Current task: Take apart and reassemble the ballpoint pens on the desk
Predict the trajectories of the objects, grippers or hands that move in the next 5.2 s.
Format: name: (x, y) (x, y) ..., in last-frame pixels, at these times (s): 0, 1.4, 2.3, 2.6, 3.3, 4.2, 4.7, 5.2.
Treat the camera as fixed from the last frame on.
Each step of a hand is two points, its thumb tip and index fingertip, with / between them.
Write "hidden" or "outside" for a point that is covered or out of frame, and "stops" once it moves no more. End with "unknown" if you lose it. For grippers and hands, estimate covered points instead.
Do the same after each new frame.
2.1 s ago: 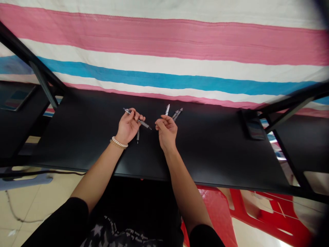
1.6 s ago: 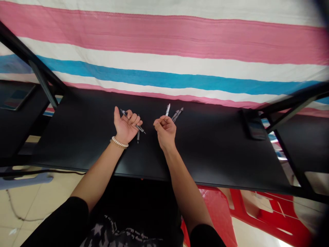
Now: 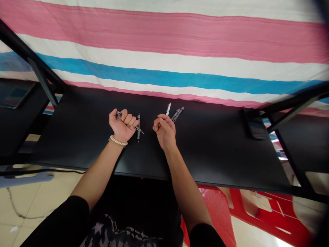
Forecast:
grey ballpoint pen: (131, 123) (137, 124) (138, 125) (138, 125) (137, 124) (160, 115) (165, 118) (160, 116)
left hand: (115, 106)/(121, 121) (124, 106)/(130, 120) (126, 106)/(132, 120) (126, 106)/(132, 120) (125, 106)/(131, 119) (137, 109)/(139, 108) (142, 122)/(142, 118) (140, 122)/(139, 118)
right hand: (159, 118)/(159, 117) (147, 129)/(154, 123) (151, 129)/(155, 126) (149, 128)/(155, 126) (151, 130)/(153, 128) (161, 121)/(155, 120) (159, 123)/(158, 121) (157, 123)/(157, 120)

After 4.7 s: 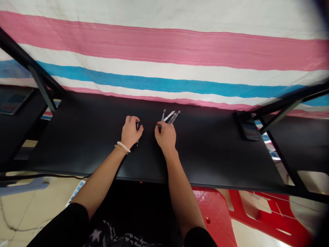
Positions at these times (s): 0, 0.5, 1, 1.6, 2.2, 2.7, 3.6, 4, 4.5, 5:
grey ballpoint pen: (161, 121) (157, 120) (153, 118) stops
grey ballpoint pen: (137, 131) (139, 133) (140, 131) (140, 123) (139, 121) (141, 122) (139, 121) stops
left hand: (140, 126)/(140, 122) (138, 126)/(137, 122) (137, 125)/(136, 121) (140, 116)/(136, 114) (137, 113)/(133, 113) (139, 114)/(134, 116) (137, 113)/(133, 116) (137, 113)/(133, 115) (131, 111)/(127, 114) (129, 110)/(127, 113)
right hand: (157, 126)/(155, 125) (154, 127)/(155, 123) (141, 135)/(140, 131) (143, 127)/(143, 125) (148, 123)/(148, 123) (148, 127)/(153, 123) (145, 127)/(146, 123) (146, 126)/(146, 121) (149, 124)/(151, 122) (148, 125)/(150, 122)

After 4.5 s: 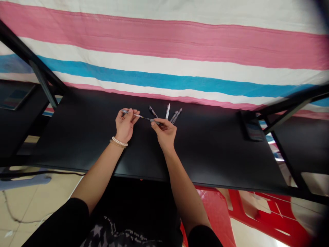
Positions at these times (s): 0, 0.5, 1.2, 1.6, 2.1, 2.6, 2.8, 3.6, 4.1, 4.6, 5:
grey ballpoint pen: (140, 117) (140, 117) (143, 119) (142, 119) (142, 118) (142, 119) (142, 119) (135, 121) (133, 126) (133, 126) (138, 123)
left hand: (133, 108)/(129, 111) (131, 108)/(129, 111) (140, 111)/(135, 113) (138, 110)/(134, 112) (139, 110)/(134, 113) (140, 110)/(135, 113) (140, 110)/(135, 113) (124, 103)/(131, 118) (121, 110)/(123, 123) (121, 110)/(123, 124) (125, 107)/(134, 116)
right hand: (151, 122)/(153, 120) (151, 122)/(152, 120) (147, 124)/(149, 118) (148, 123)/(148, 119) (150, 122)/(150, 120) (150, 122)/(150, 120) (149, 123)/(151, 121) (142, 127)/(145, 123) (145, 125)/(147, 123) (145, 125)/(146, 124) (141, 130)/(140, 125)

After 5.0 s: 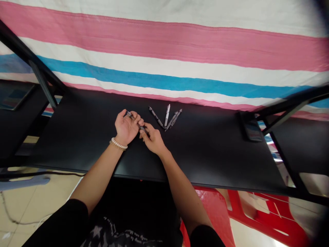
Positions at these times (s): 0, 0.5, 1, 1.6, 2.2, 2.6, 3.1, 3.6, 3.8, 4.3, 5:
grey ballpoint pen: (138, 123) (149, 119) (149, 119) (153, 119) (154, 119) hidden hidden hidden hidden hidden hidden
white ballpoint pen: (167, 115) (167, 115) (167, 115) (168, 113) (160, 114) (156, 115) (153, 117) (150, 115) (148, 112) (147, 121) (142, 119)
grey ballpoint pen: (171, 121) (171, 121) (171, 121) (173, 117) (163, 113) hidden hidden hidden hidden hidden hidden
left hand: (125, 107)/(134, 117) (141, 119)/(146, 113) (147, 123)/(150, 117) (148, 122)/(148, 122) (148, 122)/(146, 123) (150, 124)/(151, 122) (153, 126)/(154, 121) (152, 125)/(147, 113) (153, 127)/(146, 111) (153, 126)/(155, 122) (150, 123)/(147, 122)
right hand: (141, 131)/(140, 125) (149, 126)/(150, 121) (152, 125)/(151, 119) (154, 125)/(162, 117) (156, 123)/(166, 113) (155, 125)/(158, 116) (154, 125)/(156, 117) (150, 125)/(152, 114) (144, 128)/(149, 113) (140, 133)/(149, 118) (136, 132)/(151, 116)

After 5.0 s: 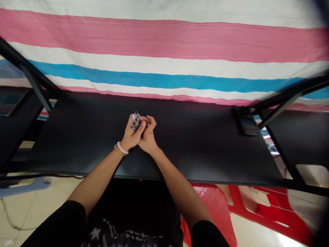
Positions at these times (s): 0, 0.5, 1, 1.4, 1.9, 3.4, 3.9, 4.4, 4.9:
white ballpoint pen: (135, 119) (139, 119) (132, 115) (133, 115) (132, 117) (130, 117) (133, 117) (141, 115) (142, 116)
left hand: (145, 123)/(142, 121) (148, 123)/(147, 125) (138, 114)/(138, 121) (139, 115)/(139, 116) (143, 118)/(139, 114) (141, 115)/(136, 118) (141, 117)/(139, 115) (142, 117)/(141, 116) (142, 120)/(142, 115)
right hand: (131, 132)/(146, 115) (133, 133)/(144, 115) (134, 131)/(138, 115) (134, 130)/(134, 120) (136, 130)/(137, 120) (136, 130)/(134, 118) (139, 127)/(137, 119) (145, 127)/(143, 117) (142, 130)/(140, 119)

